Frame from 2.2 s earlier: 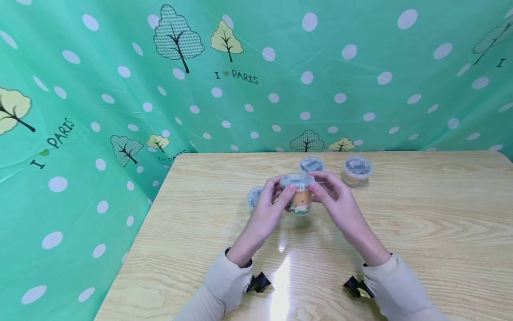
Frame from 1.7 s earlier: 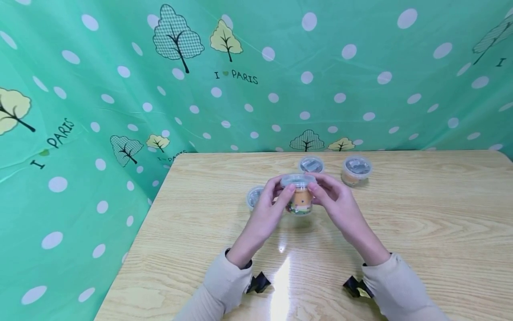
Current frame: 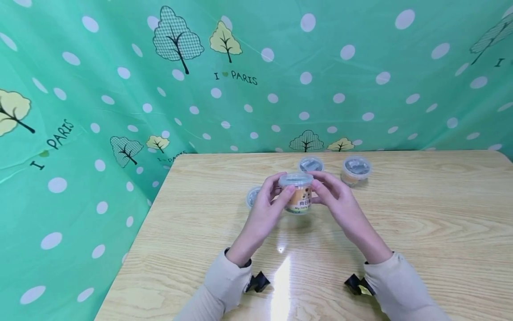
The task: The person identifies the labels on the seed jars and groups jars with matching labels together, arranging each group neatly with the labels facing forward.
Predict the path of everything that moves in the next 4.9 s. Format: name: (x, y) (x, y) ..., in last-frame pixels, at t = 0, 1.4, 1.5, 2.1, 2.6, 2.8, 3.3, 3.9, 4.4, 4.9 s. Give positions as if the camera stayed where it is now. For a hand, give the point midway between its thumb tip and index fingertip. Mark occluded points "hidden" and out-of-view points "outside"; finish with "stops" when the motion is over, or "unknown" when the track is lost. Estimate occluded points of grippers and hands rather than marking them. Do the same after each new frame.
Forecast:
clear seed jar with orange label: (297, 193) (297, 193) (297, 193) (297, 193) (290, 188) (285, 184) (275, 175) (269, 167) (266, 165) (262, 165)
left hand: (288, 180) (286, 181) (286, 181) (286, 181) (280, 176) (275, 173) (265, 163) (258, 156) (253, 155) (250, 157)
right hand: (308, 178) (306, 178) (306, 179) (306, 179) (300, 174) (295, 172) (284, 162) (276, 155) (270, 155) (266, 158)

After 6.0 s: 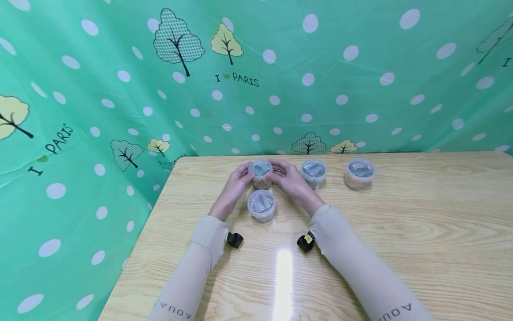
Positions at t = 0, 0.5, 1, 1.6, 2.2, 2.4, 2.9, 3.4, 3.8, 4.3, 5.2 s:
left hand: (250, 167) (250, 168) (246, 166) (248, 160) (271, 160) (280, 160) (296, 163) (302, 167) stops
right hand: (265, 168) (265, 169) (267, 165) (278, 162) (303, 157) (311, 155) (326, 156) (325, 163) (322, 165) (320, 170) (320, 172)

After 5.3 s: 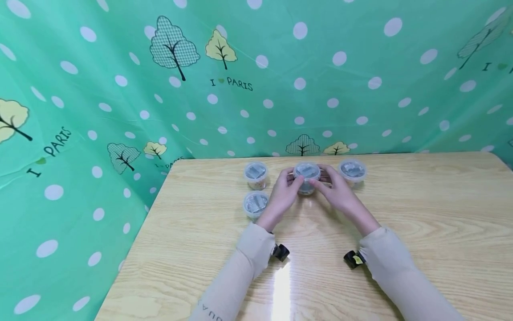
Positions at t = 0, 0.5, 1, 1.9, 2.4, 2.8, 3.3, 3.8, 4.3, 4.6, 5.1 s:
clear seed jar with teal label: (307, 178) (307, 180) (303, 181) (303, 191) stops
left hand: (297, 171) (297, 172) (292, 173) (290, 181) stops

